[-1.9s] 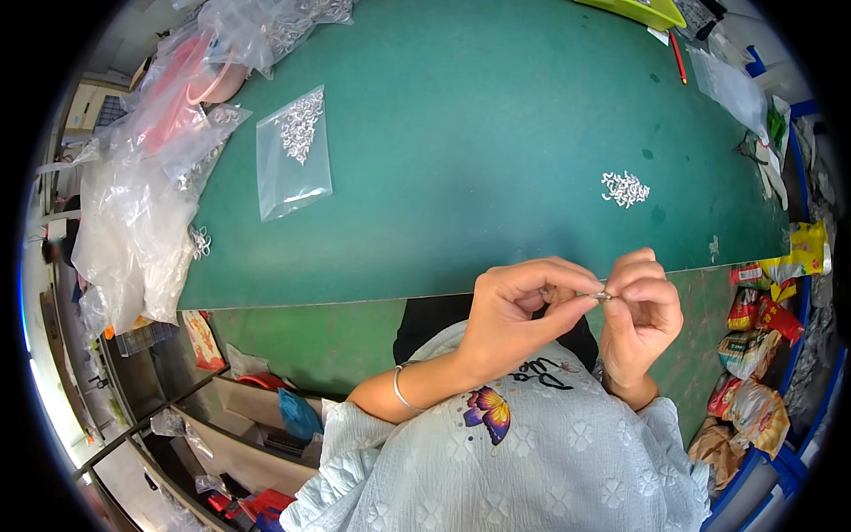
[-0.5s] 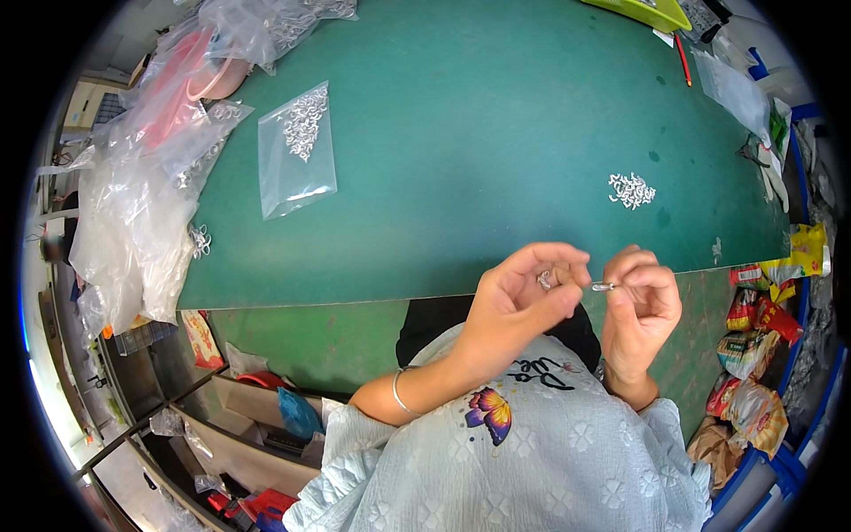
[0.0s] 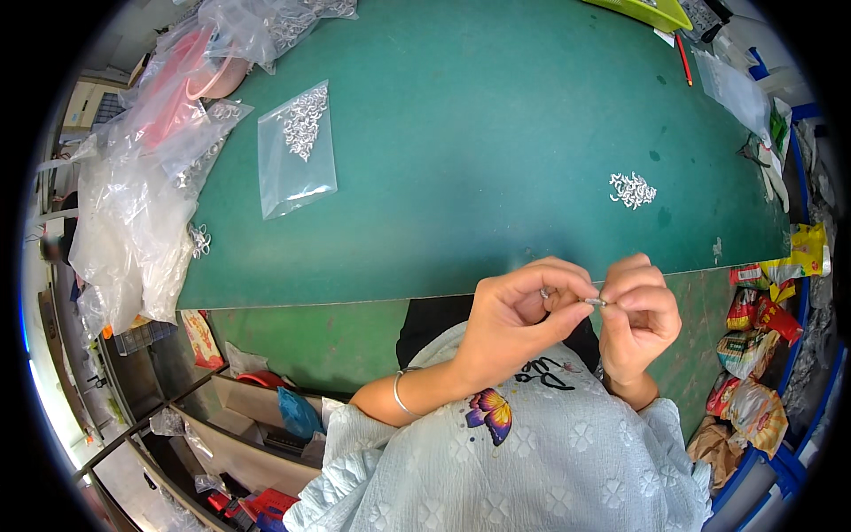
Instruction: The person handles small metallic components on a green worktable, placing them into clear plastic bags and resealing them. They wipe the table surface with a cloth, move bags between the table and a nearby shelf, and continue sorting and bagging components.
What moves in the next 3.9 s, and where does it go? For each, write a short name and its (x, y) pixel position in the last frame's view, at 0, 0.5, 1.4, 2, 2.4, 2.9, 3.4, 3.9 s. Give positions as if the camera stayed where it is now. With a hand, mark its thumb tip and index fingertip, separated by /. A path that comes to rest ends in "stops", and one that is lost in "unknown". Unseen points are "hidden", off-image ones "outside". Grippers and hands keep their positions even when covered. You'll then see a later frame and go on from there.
left hand: (580, 314)/(590, 292) (580, 314)/(591, 297) (574, 293)/(581, 277) (403, 204)/(408, 187) (304, 244)/(301, 225) (365, 238)/(360, 211) (355, 215)/(360, 199) (341, 230)/(352, 217)
right hand: (595, 304)/(618, 300) (595, 304)/(620, 300) (584, 291)/(601, 282) (553, 253)/(551, 245) (546, 251)/(542, 242) (535, 253)/(533, 245) (544, 253)/(541, 248) (702, 158)/(701, 153)

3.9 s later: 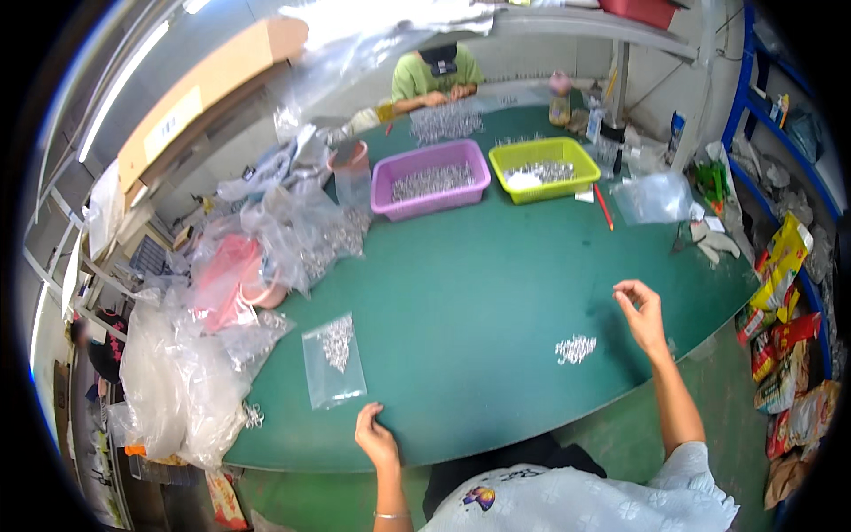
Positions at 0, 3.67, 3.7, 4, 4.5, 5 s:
larger clear zip bag: hidden (554, 297) (556, 308) (540, 348) (499, 333) (497, 340)
left hand: (371, 419)/(379, 410) (464, 381)/(447, 357) (483, 376)/(465, 350) (568, 389)/(521, 348) (491, 348)/(487, 331) (492, 351)/(482, 352)
right hand: (618, 294)/(616, 290) (570, 233)/(554, 234) (563, 252)/(548, 252) (543, 302)/(547, 310) (514, 321)/(530, 338) (515, 350)/(541, 351)

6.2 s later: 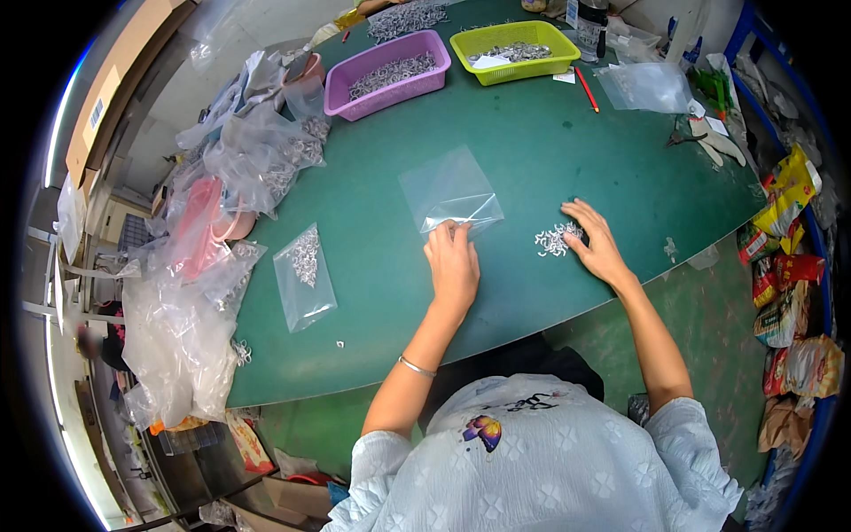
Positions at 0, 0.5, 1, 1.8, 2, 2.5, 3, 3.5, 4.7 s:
larger clear zip bag: (451, 194) (451, 202) (451, 202) (451, 202) (451, 202) (463, 207) (487, 199) (528, 133) (556, 166)
pile of small metal parts: (557, 239) (544, 248) (546, 300) (552, 337) (545, 358) (466, 273) (477, 238) hidden (574, 140)
left hand: (469, 246)/(470, 228) (561, 337)/(579, 341) (543, 306)/(582, 303) (552, 312)/(566, 319) (557, 338)/(561, 352) (463, 246)/(476, 242) (457, 216)/(470, 209) (525, 114)/(502, 105) (529, 181)/(509, 167)
right hand: (567, 236)/(566, 212) (547, 266)/(536, 250) (555, 319)/(541, 306) (552, 313)/(544, 298) (499, 240)/(490, 225) (485, 232)/(485, 229) (489, 233)/(490, 232) (568, 120)/(562, 113) (643, 48)/(646, 58)

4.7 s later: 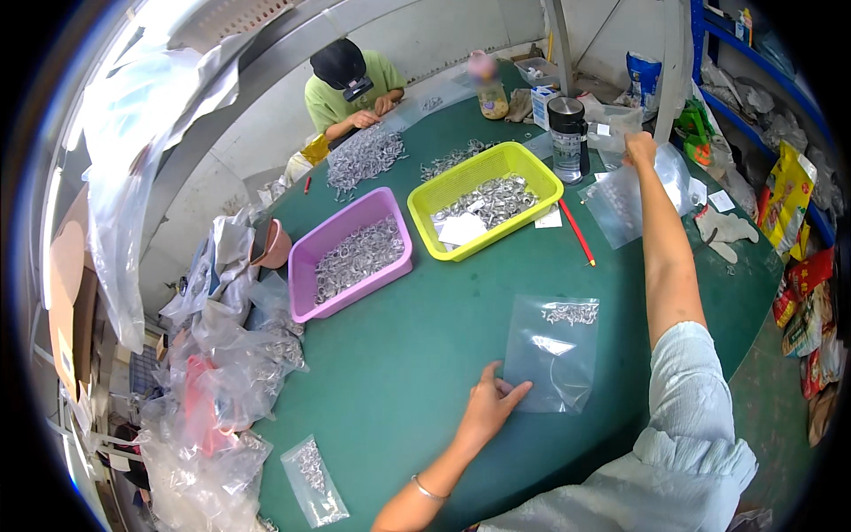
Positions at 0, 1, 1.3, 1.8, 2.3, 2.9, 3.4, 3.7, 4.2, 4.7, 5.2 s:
larger clear zip bag: (552, 354) (624, 320) stops
pile of small metal parts: (569, 314) (599, 283) stops
clear plastic tray with paper labels: (612, 128) (668, 232) (608, 318) (468, 397) (437, 453) outside outside outside outside outside outside
grey work glove with red cuff: (725, 230) (725, 230) (725, 230) (717, 224) (752, 166) (505, 353) (467, 436) (403, 455) (340, 360) (446, 523) (510, 336)
left hand: (522, 383)/(500, 362) (606, 313)/(587, 313) (555, 363)/(541, 344) (419, 464)/(405, 439) (387, 519)/(374, 495) outside outside outside outside outside outside
right hand: (626, 131)/(631, 141) (742, 254)/(737, 262) (706, 269)/(704, 279) (730, 220)/(729, 217) (770, 188)/(773, 182) (531, 348)/(535, 336) (474, 448)/(456, 444) (428, 444)/(407, 447) (355, 374)/(340, 359) (481, 522)/(450, 528) (534, 354)/(516, 339)

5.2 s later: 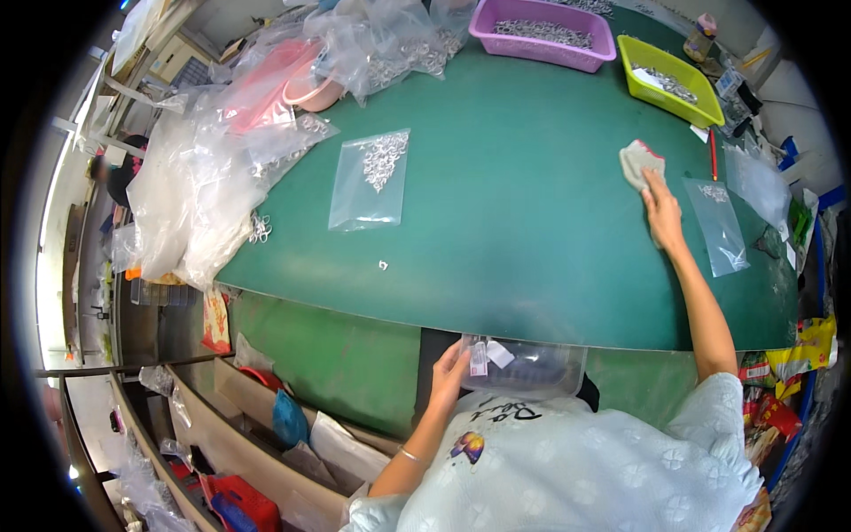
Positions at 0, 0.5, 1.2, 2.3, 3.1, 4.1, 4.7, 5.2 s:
clear plastic tray with paper labels: (524, 364) (524, 368) (521, 363) (521, 353) (434, 341) (770, 219) (764, 209) (764, 210)
grey work glove with red cuff: (642, 166) (471, 182) (479, 227) (535, 330) (602, 424) (766, 300) (773, 286) (783, 291)
left hand: (467, 352)/(469, 340) (468, 354)/(469, 342) (458, 348)/(465, 338) (461, 357)/(470, 346) (362, 383)/(378, 364) (659, 261)/(650, 232) (620, 283)/(625, 263) (566, 288)/(570, 271)
right hand: (648, 194)/(645, 172) (507, 202)/(487, 183) (503, 252)/(481, 235) (551, 347)/(538, 333) (592, 367)/(587, 370) (781, 281)/(772, 289) (788, 266)/(781, 276) (796, 273)/(798, 280)

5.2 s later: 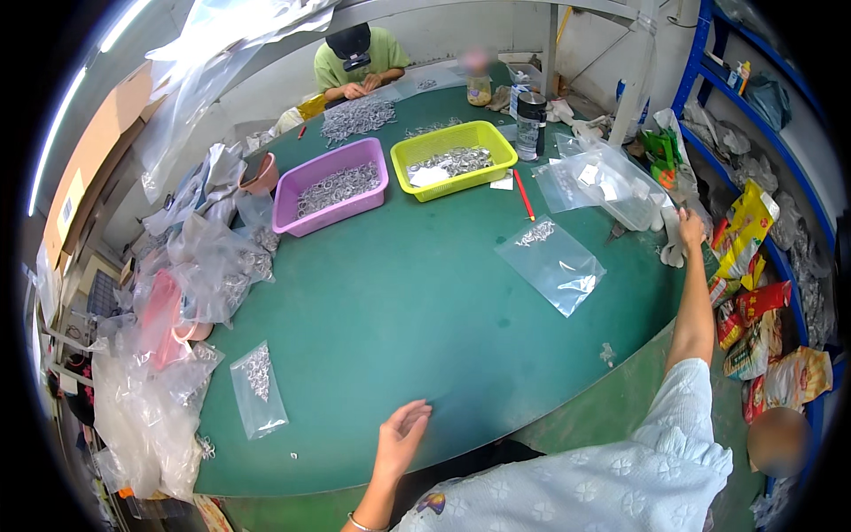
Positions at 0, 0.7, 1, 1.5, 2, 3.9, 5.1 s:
larger clear zip bag: (551, 263) (551, 263) (551, 263) (550, 264) (540, 253) (524, 276) (532, 268)
pile of small metal parts: (536, 234) (536, 234) (536, 234) (531, 232) (533, 237) (530, 252) hidden
clear plastic tray with paper labels: (614, 186) (589, 128) (576, 128) (553, 133) hidden hidden hidden
left hand: (424, 418)/(424, 402) (408, 416)/(400, 397) (402, 417)/(394, 397) (398, 416)/(391, 398) (321, 461)/(305, 452) (283, 448)/(285, 436) (221, 384)/(221, 387)
right hand: (679, 209)/(687, 210) (615, 151)/(611, 160) (581, 138)/(578, 144) (608, 279)/(585, 246) (592, 265)/(587, 259) (566, 295)/(564, 288) (574, 257)/(572, 250)

